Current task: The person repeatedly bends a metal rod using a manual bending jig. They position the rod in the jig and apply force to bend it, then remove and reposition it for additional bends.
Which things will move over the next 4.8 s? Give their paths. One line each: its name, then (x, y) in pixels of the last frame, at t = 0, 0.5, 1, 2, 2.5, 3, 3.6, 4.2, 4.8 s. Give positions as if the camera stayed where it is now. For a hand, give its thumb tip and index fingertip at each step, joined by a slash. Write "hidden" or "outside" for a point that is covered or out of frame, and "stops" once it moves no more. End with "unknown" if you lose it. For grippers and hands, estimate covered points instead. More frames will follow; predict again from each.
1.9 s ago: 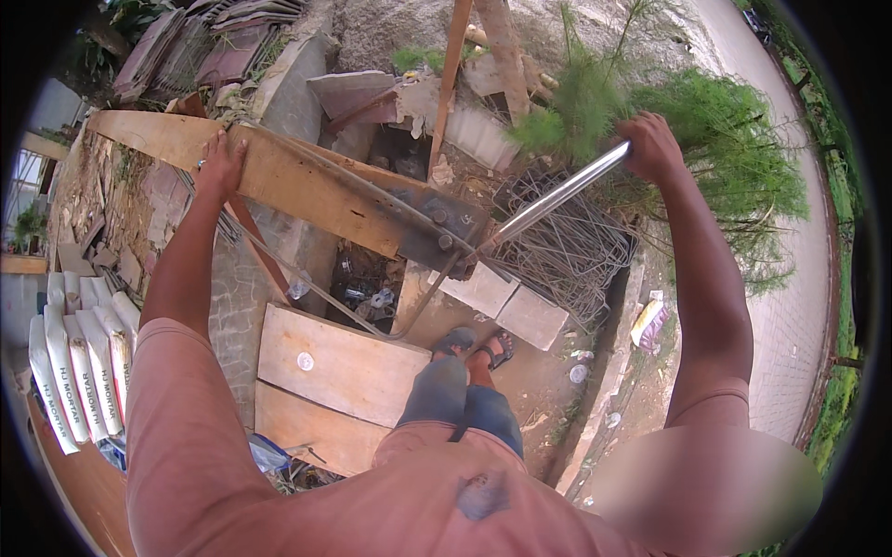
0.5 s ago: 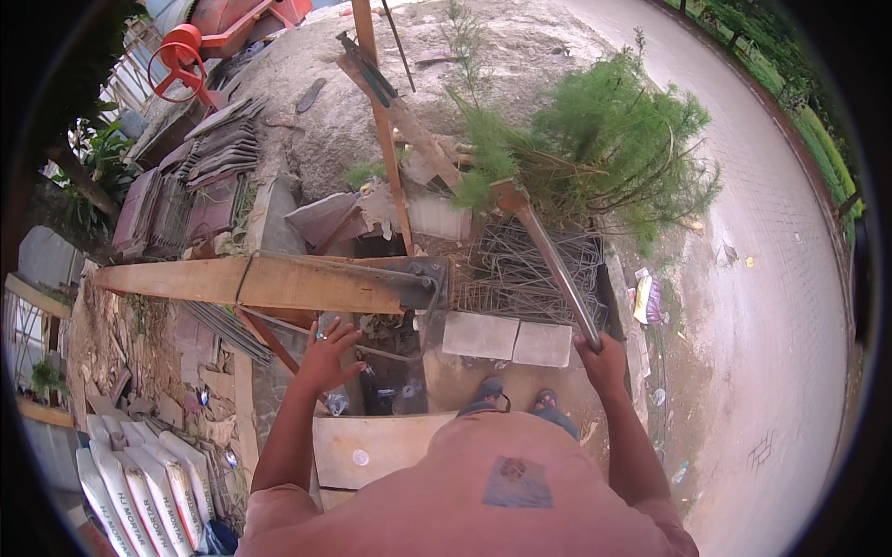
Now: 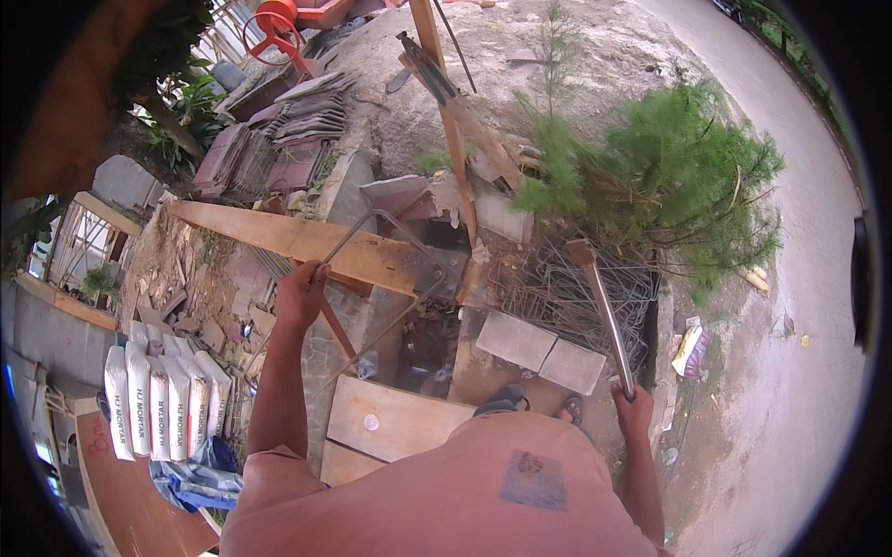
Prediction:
shiny steel bending lever: (604, 313) (610, 307) (583, 298) (547, 332) (492, 322) (555, 337) (559, 270) (544, 225) (539, 224)
rebar rod bent into a rectangle: (383, 272) (407, 347) (410, 349) (420, 358) (423, 369) (427, 371) stops
left hand: (330, 272)/(326, 273) (366, 306)/(366, 314) (375, 310)/(376, 323) (377, 307)/(378, 327) (379, 311)/(381, 329) stops
right hand: (615, 386)/(624, 399) (633, 370)/(643, 379) (615, 359)/(628, 367) (611, 357)/(636, 357) (558, 354)/(583, 354) (618, 370)/(638, 369) (611, 256)/(620, 250) (568, 188)/(565, 183) (560, 190)/(557, 185)

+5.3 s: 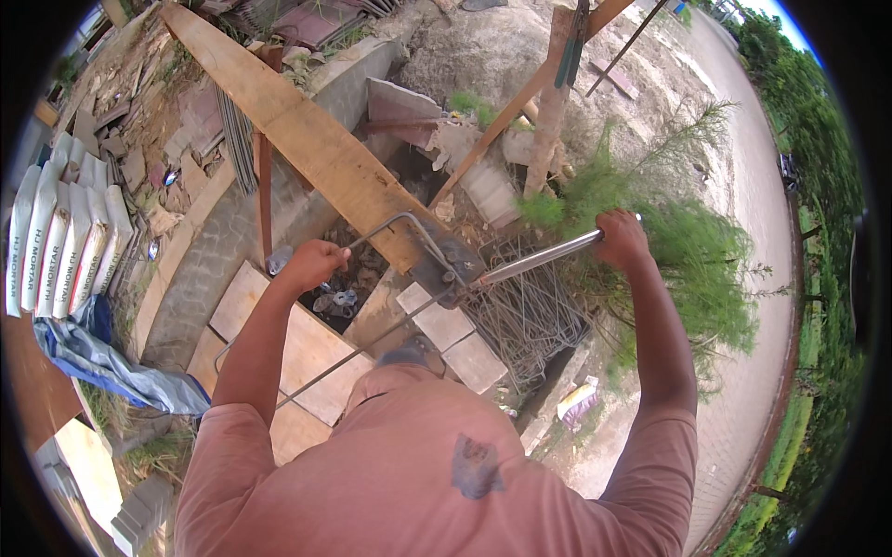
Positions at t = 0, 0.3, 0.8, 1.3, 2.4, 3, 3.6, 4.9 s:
shiny steel bending lever: (552, 255) (534, 242) (520, 224) (541, 243) (498, 345) (485, 338) (474, 341) (535, 461)
rebar rod bent into a rectangle: (365, 345) (346, 310) (310, 303) (319, 299) (328, 311) (323, 318) (331, 298) (527, 398)
left hand: (350, 252)/(340, 270) (329, 250)/(311, 261) (231, 324)/(213, 308) (240, 324)/(226, 308) (275, 317)/(264, 294) (498, 397)/(500, 390) (273, 293)/(253, 272) (478, 386)/(457, 381)
right hand: (599, 242)/(602, 235) (588, 229)/(594, 223) (582, 216)/(582, 213) (597, 254)/(599, 252) (518, 408)/(534, 410) (497, 419)/(501, 414) (482, 410)/(496, 412) (532, 488)/(533, 488)

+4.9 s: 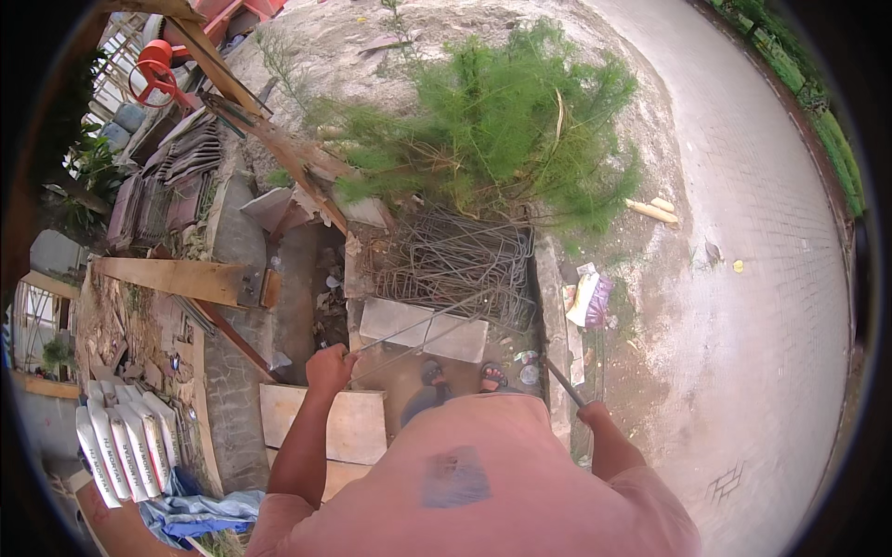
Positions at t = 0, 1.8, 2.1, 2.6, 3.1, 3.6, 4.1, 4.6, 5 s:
shiny steel bending lever: (564, 383) (183, 267) (183, 268) (189, 258) (192, 249) (187, 261) (179, 268) (194, 256) (334, 231)
straight rebar rod: hidden hidden hidden hidden hidden (240, 333) (224, 342) (193, 386) (186, 354)
left hand: (358, 352)/(342, 358) (319, 360)/(321, 363) (280, 358)/(285, 360) (223, 333)/(224, 339) (219, 330)/(223, 331) (292, 365)/(293, 369) (292, 381)/(302, 384) (295, 452)/(310, 455) (266, 391)/(278, 394)
right hand: (581, 412)/(587, 410) (210, 277)/(201, 261) (213, 283)/(201, 268) (218, 286)/(202, 268) (224, 283)/(203, 265) (215, 284)/(202, 266) (210, 279)/(198, 264) (223, 256)/(225, 249) (391, 263)/(395, 260)

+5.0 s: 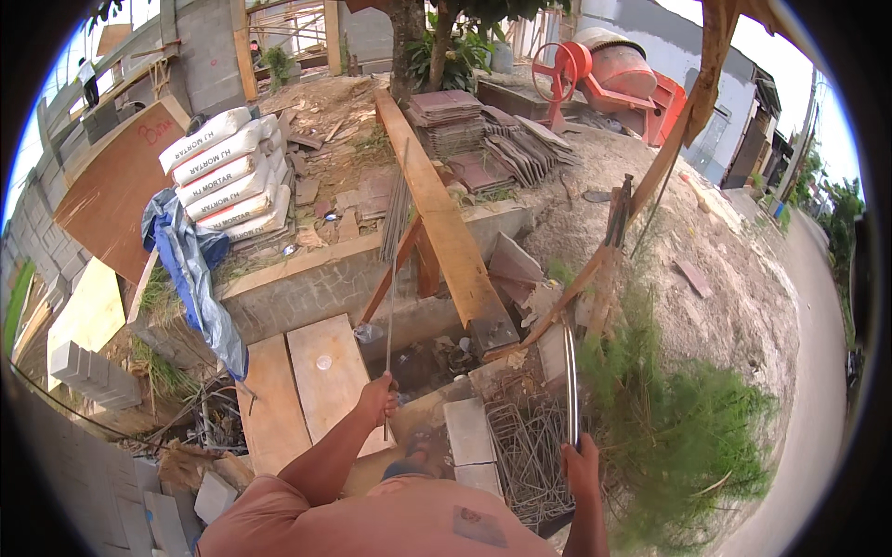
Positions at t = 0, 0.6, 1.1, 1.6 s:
shiny steel bending lever: (571, 383) (608, 476) (534, 396) (541, 448)
straight rebar rod: (393, 272) (485, 323) (498, 343) (503, 360)
left hand: (390, 371)/(394, 386) (523, 393)/(525, 406) (497, 467)/(492, 463) (454, 350)/(452, 351)
right hand: (566, 444)/(570, 446) (573, 536)/(580, 533) (537, 451)/(548, 453) (531, 498)/(537, 493)

